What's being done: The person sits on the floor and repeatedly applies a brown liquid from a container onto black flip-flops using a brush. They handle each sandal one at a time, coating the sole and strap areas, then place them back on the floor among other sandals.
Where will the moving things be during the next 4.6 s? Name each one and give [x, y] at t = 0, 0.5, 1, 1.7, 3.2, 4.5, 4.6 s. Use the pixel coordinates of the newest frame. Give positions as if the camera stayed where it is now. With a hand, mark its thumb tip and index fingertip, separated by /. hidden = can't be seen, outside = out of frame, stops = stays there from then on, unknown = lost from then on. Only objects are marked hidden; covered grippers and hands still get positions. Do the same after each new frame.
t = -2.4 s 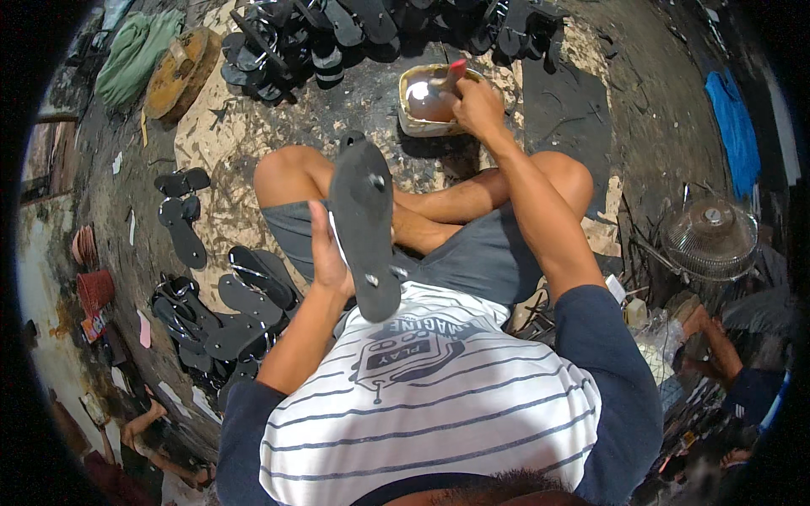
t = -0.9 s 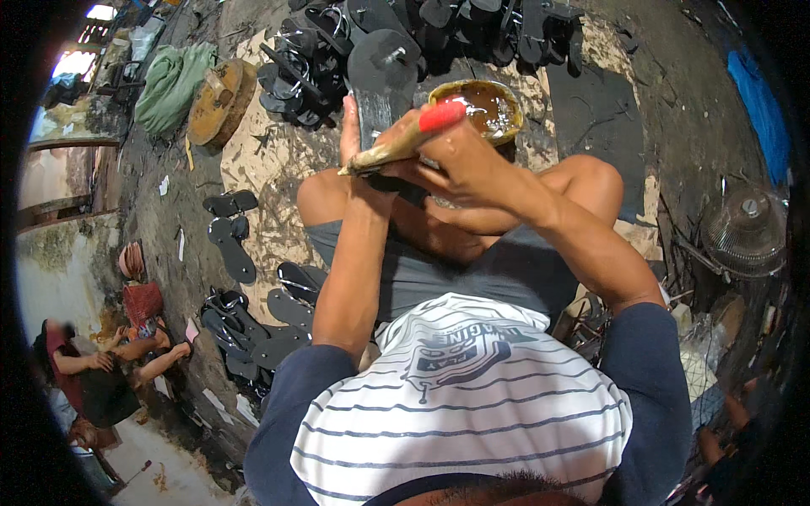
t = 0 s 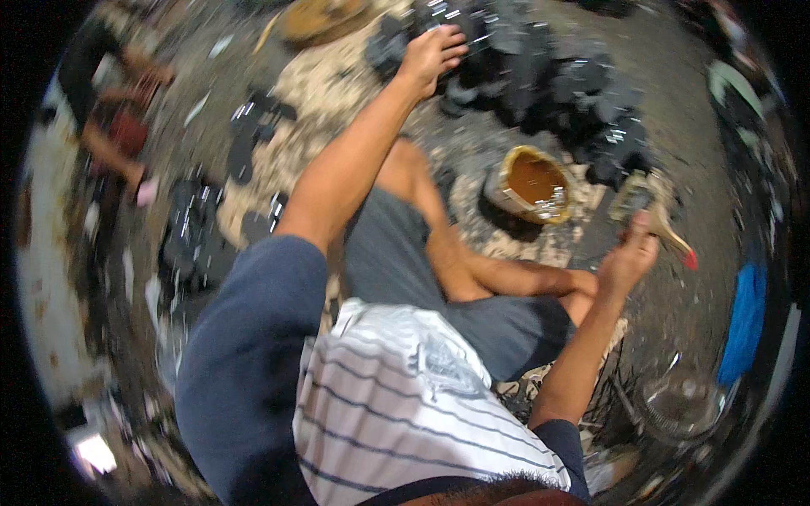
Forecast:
wooden brush with red tip: [658, 223] [614, 174] [599, 171] [532, 135] [562, 174] [674, 243] [672, 241]
black flip-flop: [268, 221] [285, 239] [383, 171] [513, 226] [545, 146] hidden hidden
left hand: [438, 29]/[443, 33] [279, 201]/[266, 207] [374, 186]/[353, 140] [436, 149]/[481, 149] [489, 102]/[520, 110] [418, 54]/[416, 51] [383, 72]/[380, 69]
right hand: [642, 213]/[631, 223] [591, 173]/[588, 177] [574, 183]/[578, 171] [490, 160]/[503, 138] [554, 170]/[552, 166] [657, 221]/[639, 229] [654, 220]/[639, 228]

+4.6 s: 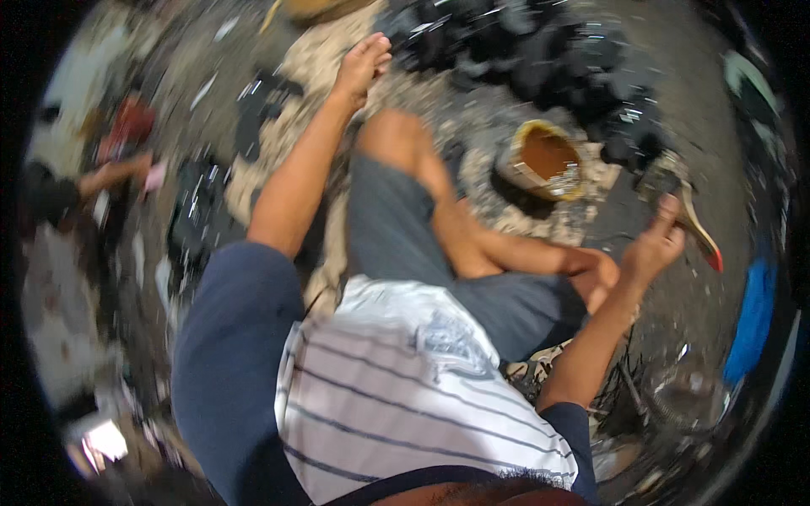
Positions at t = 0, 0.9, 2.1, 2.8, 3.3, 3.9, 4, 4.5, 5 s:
wooden brush with red tip: [686, 213] [573, 141] [527, 127] [582, 142] [546, 140] [491, 134] [541, 71] [572, 163] [672, 184]
black flip-flop: hidden [309, 156] [462, 164] [432, 247] [490, 84] [498, 79] [503, 119] [503, 80] hidden
left hand: [381, 45]/[378, 42] [295, 144]/[303, 109] [431, 85]/[489, 95] [399, 207]/[450, 222] [463, 59]/[509, 64] [461, 59]/[515, 73] [463, 67]/[519, 79] [490, 57]/[519, 69] [346, 62]/[354, 82]
right hand: [667, 190]/[651, 198] [561, 150]/[574, 148] [496, 132]/[505, 109] [561, 146]/[574, 144] [532, 140]/[537, 129] [486, 152]/[500, 131] [503, 131]/[516, 112] [551, 171]/[545, 166] [657, 180]/[654, 179]

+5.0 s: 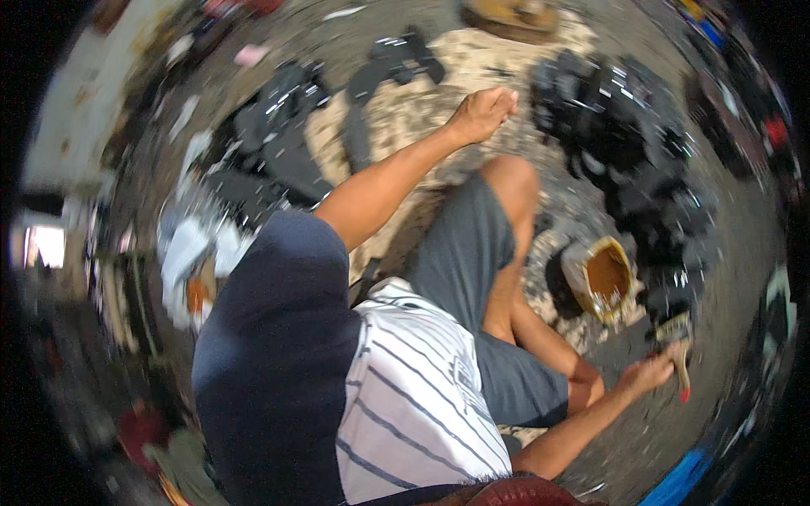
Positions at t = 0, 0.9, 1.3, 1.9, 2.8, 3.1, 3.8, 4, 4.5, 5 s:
wooden brush with red tip: [680, 355] [720, 414] [721, 374] [725, 284] [712, 293] [713, 361] [635, 280] [618, 272] [667, 330] [679, 299]
black flip-flop: hidden [288, 91] [313, 108] [318, 98] hidden hidden hidden hidden hidden hidden
black flip-flop: hidden hidden hidden [286, 128] [329, 112] [329, 112] hidden hidden hidden hidden
black flip-flop: hidden hidden hidden hidden [274, 146] [293, 151] [396, 108] [450, 205] [488, 232] [565, 236]
left hand: [516, 95]/[506, 114] [287, 106]/[263, 109] [316, 128]/[305, 128] [293, 141]/[274, 137] [296, 145]/[272, 163] [285, 172]/[281, 177] [369, 148]/[375, 136] [415, 219]/[426, 181] [477, 259]/[505, 176] [592, 178]/[604, 199]
right hand: [672, 347]/[669, 343] [712, 392]/[706, 409] [711, 356]/[707, 370] [709, 280]/[710, 288] [703, 285]/[699, 291] [704, 338]/[696, 344] [625, 283]/[632, 287] [605, 277]/[613, 280] [652, 333]/[659, 333] [674, 288]/[665, 279]

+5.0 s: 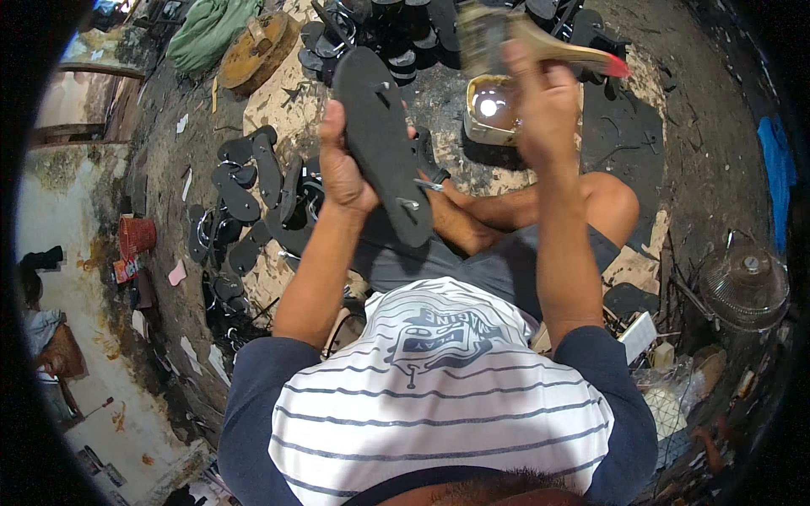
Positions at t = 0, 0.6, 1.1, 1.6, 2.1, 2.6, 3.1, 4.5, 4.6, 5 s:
wooden brush with red tip: [538, 48] [461, 73] [519, 88] [579, 55] [464, 54] [486, 118] [628, 77] [576, 105] [599, 69] [622, 65]
black flip-flop: [382, 145] [412, 155] [418, 222] [403, 89] [431, 89] [451, 82] hidden hidden hidden hidden
black flip-flop: hidden hidden hidden hidden hidden hidden hidden [327, 154] [332, 134] [265, 87]
left hand: [326, 103]/[382, 86] [340, 111]/[410, 86] [370, 195]/[430, 196] [369, 78]/[410, 70] [378, 60]/[432, 49] [422, 52]/[476, 55] [292, 52]/[304, 53] [337, 126]/[315, 111] [353, 121]/[327, 110] [236, 48]/[262, 37]
right hand: [516, 49]/[509, 54] [435, 132]/[431, 104] [512, 103]/[524, 93] [544, 73]/[550, 70] [452, 97]/[455, 75] [477, 137]/[482, 115] [607, 78]/[608, 92] [578, 116]/[579, 100] [590, 92]/[596, 79] [600, 64]/[606, 66]

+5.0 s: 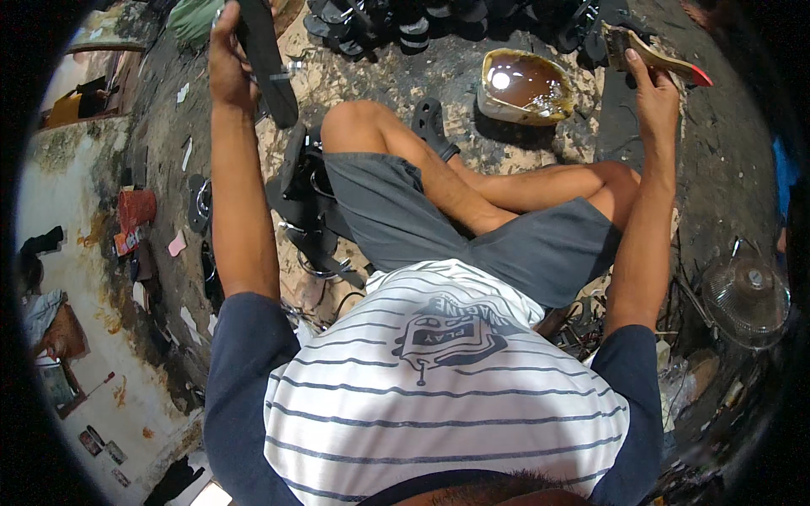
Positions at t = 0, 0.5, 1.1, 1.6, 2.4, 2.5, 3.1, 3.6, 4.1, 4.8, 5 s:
wooden brush with red tip: [652, 56] [577, 101] [578, 92] stops
black flip-flop: [263, 53] [331, 8] [220, 119] [218, 174] [206, 182] [213, 181] [223, 178] [222, 176] [223, 179] [218, 179] [216, 178]
left hand: [231, 13]/[262, 1] outside [169, 106]/[201, 70] [168, 168]/[195, 131] [155, 181]/[184, 137] [162, 176]/[190, 134] [170, 174]/[200, 131] stops
right hand: [629, 51]/[633, 54] [582, 89]/[583, 103] [529, 73]/[538, 53] [408, 111]/[392, 109] [339, 99]/[355, 59] [350, 113]/[368, 68] [378, 137]/[384, 101] [419, 49]/[405, 41] [415, 183]/[416, 147] [439, 90]/[431, 110] [359, 50]/[368, 31]

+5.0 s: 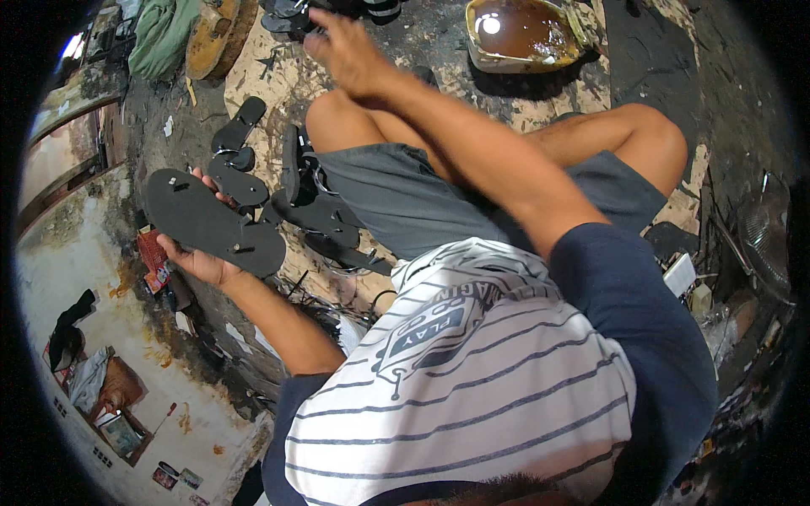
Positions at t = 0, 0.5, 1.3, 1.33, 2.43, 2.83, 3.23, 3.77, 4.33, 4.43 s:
wooden brush with red tip: [578, 30] [578, 30] [578, 30] [578, 30] [578, 30] [578, 30] [578, 30] [578, 30] [575, 32] [605, 36]
black flip-flop: [213, 221] [221, 218] [221, 223] [220, 225] [218, 216] [218, 218] [218, 221] [219, 206] [363, 83] [386, 74]
right hand: [316, 43]/[321, 18] [429, 148]/[421, 131] [425, 160]/[414, 133] [426, 137]/[412, 114] [403, 101]/[402, 95] [403, 124]/[401, 113] [412, 113]/[411, 107] [448, 131]/[448, 131] [590, 27]/[573, 27] [595, 24]/[583, 22]

